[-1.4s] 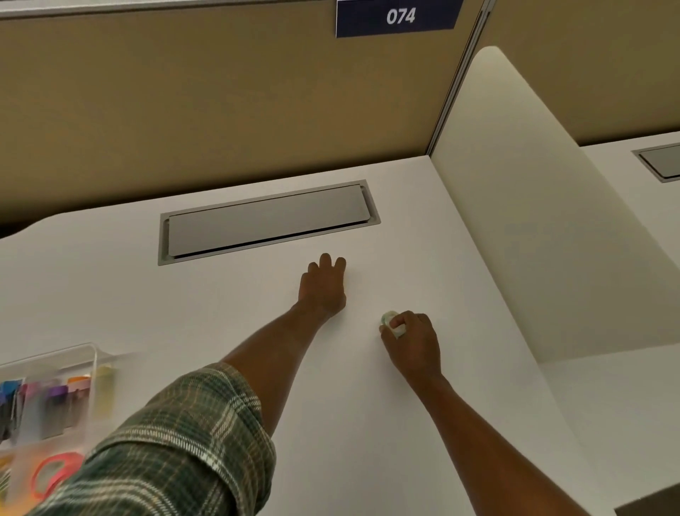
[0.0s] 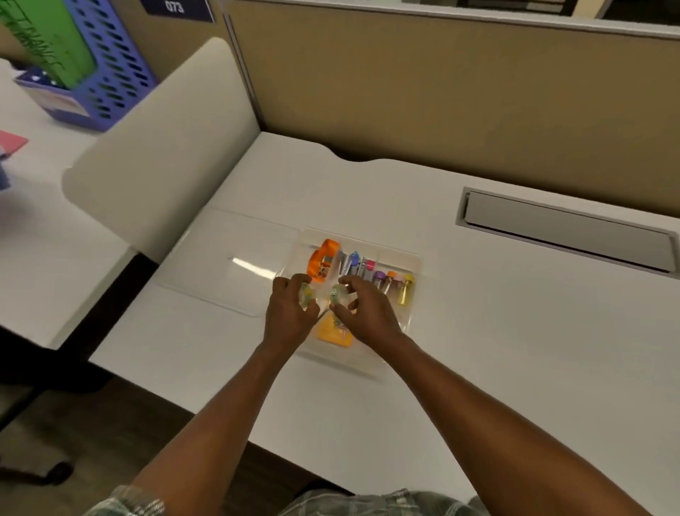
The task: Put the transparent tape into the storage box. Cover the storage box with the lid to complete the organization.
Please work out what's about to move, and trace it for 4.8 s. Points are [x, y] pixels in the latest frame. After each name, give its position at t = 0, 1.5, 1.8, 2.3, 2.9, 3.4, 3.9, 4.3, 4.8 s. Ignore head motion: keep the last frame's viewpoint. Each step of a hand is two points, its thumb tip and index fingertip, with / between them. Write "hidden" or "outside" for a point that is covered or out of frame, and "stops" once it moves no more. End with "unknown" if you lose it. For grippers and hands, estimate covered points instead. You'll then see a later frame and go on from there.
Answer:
clear plastic storage box: [356, 300] [356, 300] [348, 300] [386, 308] [429, 316] stops
clear plastic lid: [228, 261] [228, 261] [228, 261] [228, 261] [228, 261] [228, 261] [243, 275] [280, 246] [398, 157]
left hand: [314, 306]/[308, 283] [252, 294]/[253, 288] [270, 288]/[276, 296] [312, 292]/[316, 301] [351, 299]/[352, 299] [273, 317]/[261, 302] [287, 323]/[286, 319] [327, 267]/[320, 267] [386, 221]/[376, 224]
right hand: [330, 305]/[338, 279] [355, 289]/[359, 269] [409, 298]/[419, 289] [456, 313]/[462, 304] [494, 321]/[519, 309] [367, 334]/[386, 304] [370, 343]/[390, 314] [375, 321]/[396, 296] [409, 264]/[419, 259]

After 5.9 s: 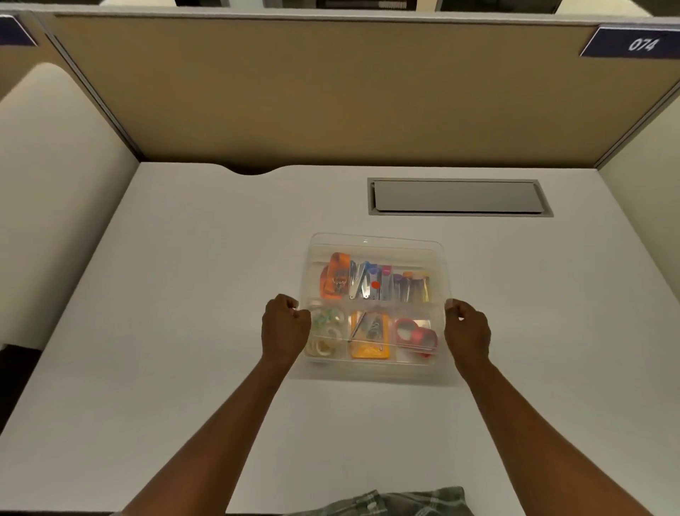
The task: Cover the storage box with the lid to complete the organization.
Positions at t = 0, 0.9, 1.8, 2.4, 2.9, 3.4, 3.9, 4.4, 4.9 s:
clear plastic storage box: [374, 313] [374, 313] [374, 313] [374, 313] [374, 313] [374, 313] [374, 313] [367, 309] [283, 296]
clear plastic lid: [376, 291] [372, 302] [372, 303] [371, 301] [371, 302] [370, 301] [371, 301] [367, 299] [280, 285]
left hand: [299, 315]/[296, 307] [293, 346]/[293, 343] [344, 360]/[292, 310] [353, 334]/[297, 291] [354, 274]/[328, 241] [356, 277]/[335, 242] [346, 286]/[315, 256] [352, 325]/[315, 287] [261, 306]/[235, 273]
right hand: [452, 306]/[445, 307] [445, 340]/[443, 339] [407, 367]/[445, 324] [399, 335]/[449, 301] [394, 275]/[419, 247] [392, 274]/[417, 247] [405, 284]/[433, 257] [407, 310]/[439, 285] [313, 305]/[346, 270]

